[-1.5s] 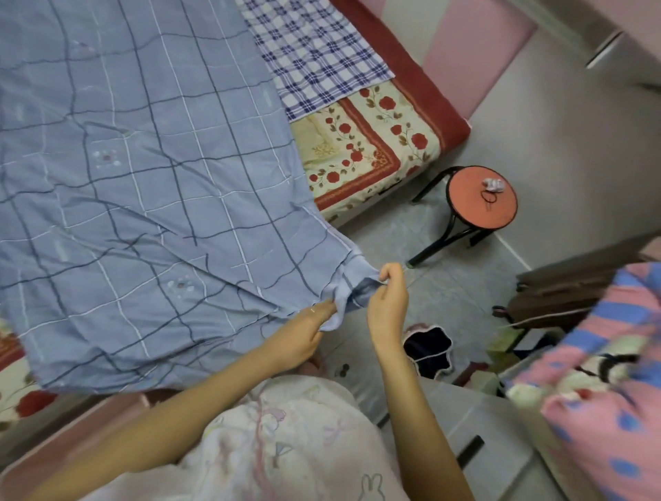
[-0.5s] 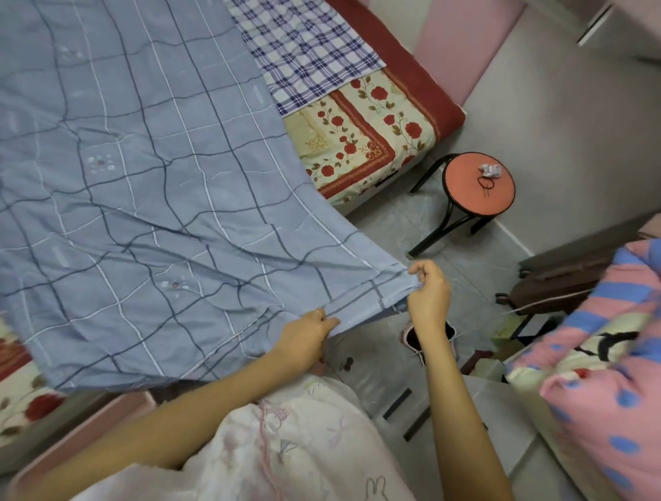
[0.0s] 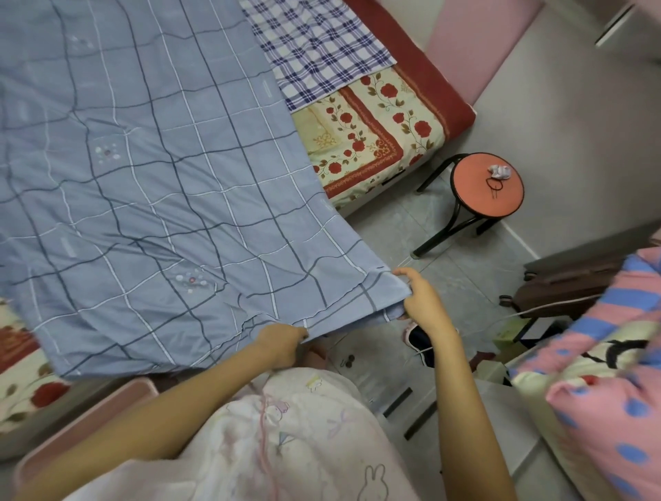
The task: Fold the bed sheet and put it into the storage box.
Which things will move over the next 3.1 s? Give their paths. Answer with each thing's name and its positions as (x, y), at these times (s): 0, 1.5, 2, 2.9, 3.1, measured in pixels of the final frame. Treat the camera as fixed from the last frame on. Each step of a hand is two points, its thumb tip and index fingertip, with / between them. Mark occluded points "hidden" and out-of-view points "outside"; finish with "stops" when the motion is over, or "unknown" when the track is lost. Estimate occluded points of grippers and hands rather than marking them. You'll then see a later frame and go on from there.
blue grid-patterned bed sheet: (145, 176) (59, 177) (55, 177) (14, 148) (30, 164)
left hand: (296, 347)/(306, 333) (238, 258)/(216, 240) (167, 291)/(169, 281) (142, 301)/(160, 293) (85, 323)/(102, 314)
right hand: (406, 291)/(392, 276) (250, 164)/(229, 164) (240, 113)/(202, 93) (166, 274)/(183, 264) (204, 285)/(224, 269)

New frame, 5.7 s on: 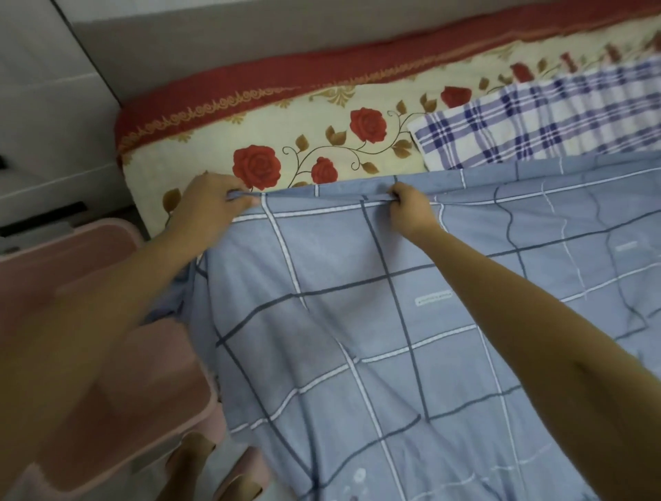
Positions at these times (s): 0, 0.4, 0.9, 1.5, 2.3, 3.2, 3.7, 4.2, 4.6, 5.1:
blue grid-patterned bed sheet: (465, 331) (453, 321) (424, 316) (393, 328) (367, 334) (363, 343) (417, 337) (444, 375) (444, 440) outside
left hand: (256, 193)/(247, 204) (242, 213)/(225, 216) (223, 204)/(212, 216) (204, 277)/(196, 280) (130, 280)/(112, 296) (131, 243)/(113, 254) (262, 328)/(279, 294) outside/(312, 491) outside outside
right hand: (396, 199)/(387, 194) (335, 195)/(340, 199) (321, 187)/(318, 183) (232, 221)/(236, 210) (198, 225)/(224, 221) (221, 196)/(209, 190) (267, 423)/(276, 393) outside/(441, 476) outside outside

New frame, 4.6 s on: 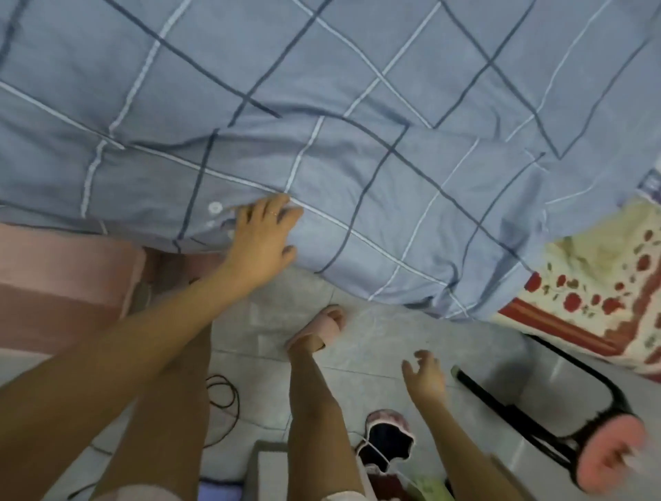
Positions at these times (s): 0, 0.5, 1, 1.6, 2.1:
blue grid-patterned bed sheet: (330, 124) (416, 154) (451, 180) (447, 189) (438, 206)
left hand: (288, 251)/(292, 216) (408, 289)/(411, 257) (447, 316)/(459, 290) (438, 287)/(458, 259) (357, 348)/(393, 320)
right hand: (402, 363)/(414, 359) (492, 330)/(495, 333) (504, 381)/(504, 384) (495, 290)/(518, 262) (451, 358)/(466, 349)

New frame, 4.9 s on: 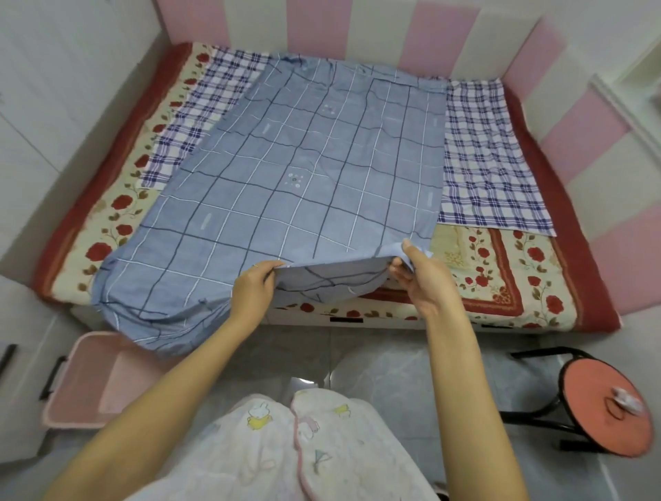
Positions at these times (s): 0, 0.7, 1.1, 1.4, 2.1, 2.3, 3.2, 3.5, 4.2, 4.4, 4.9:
blue grid-patterned bed sheet: (305, 191) (308, 177) (302, 172) (295, 175) (282, 195) (281, 200) (281, 198) (272, 226) (280, 146) (302, 144) (266, 153)
left hand: (270, 271)/(279, 264) (246, 258)/(254, 247) (280, 229)/(283, 229) (244, 262)/(251, 247) (218, 342)/(208, 329) (176, 350)/(184, 340) (169, 356)/(176, 329) (151, 370)/(152, 365) (177, 94)/(184, 90) (232, 164)/(233, 163) (174, 203)/(178, 205)
right hand: (402, 241)/(395, 247) (458, 167)/(452, 188) (286, 261)/(300, 225) (313, 217)/(322, 234) (349, 323)/(353, 306) (356, 384)/(359, 374) (331, 361)/(349, 335) (362, 406)/(366, 397) (405, 129)/(404, 133) (365, 179)/(373, 176) (234, 186)/(228, 183)

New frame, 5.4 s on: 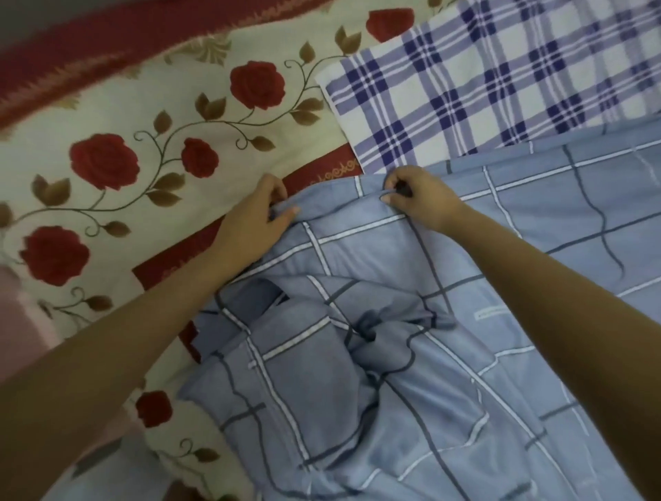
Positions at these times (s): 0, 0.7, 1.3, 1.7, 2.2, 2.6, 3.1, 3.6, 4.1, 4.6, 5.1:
blue grid-patterned bed sheet: (465, 331) (406, 331) (389, 321) (393, 320) (454, 302) (474, 293) (566, 295) (582, 269) (561, 282) (578, 272) (597, 261)
left hand: (300, 200)/(286, 196) (218, 266)/(213, 247) (190, 229)/(182, 238) (186, 220)/(183, 230) (317, 192)/(298, 198) (313, 183)/(308, 186) (458, 135)/(449, 108) (468, 138)/(460, 111) (463, 141)/(457, 112) (468, 132)/(457, 106) (467, 138)/(457, 111)
right hand: (388, 194)/(390, 191) (334, 204)/(342, 207) (319, 184)/(325, 192) (305, 181)/(316, 189) (449, 174)/(442, 160) (481, 148)/(473, 146) (563, 148)/(555, 135) (606, 127)/(603, 110) (645, 130)/(648, 122) outside (655, 98)/outside

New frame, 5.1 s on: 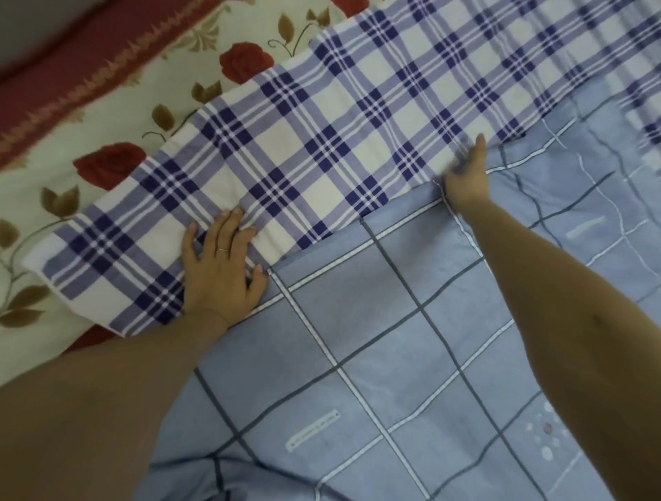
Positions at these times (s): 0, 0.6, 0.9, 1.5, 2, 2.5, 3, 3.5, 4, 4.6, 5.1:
blue grid-patterned bed sheet: (444, 341) (418, 379) (418, 379) outside outside outside hidden hidden hidden hidden hidden
left hand: (258, 261)/(246, 227) (260, 259)/(251, 227) (247, 458)/(252, 398) outside outside outside unknown
right hand: (456, 161)/(476, 140) (275, 315)/(298, 280) (276, 315)/(293, 281) outside outside outside unknown

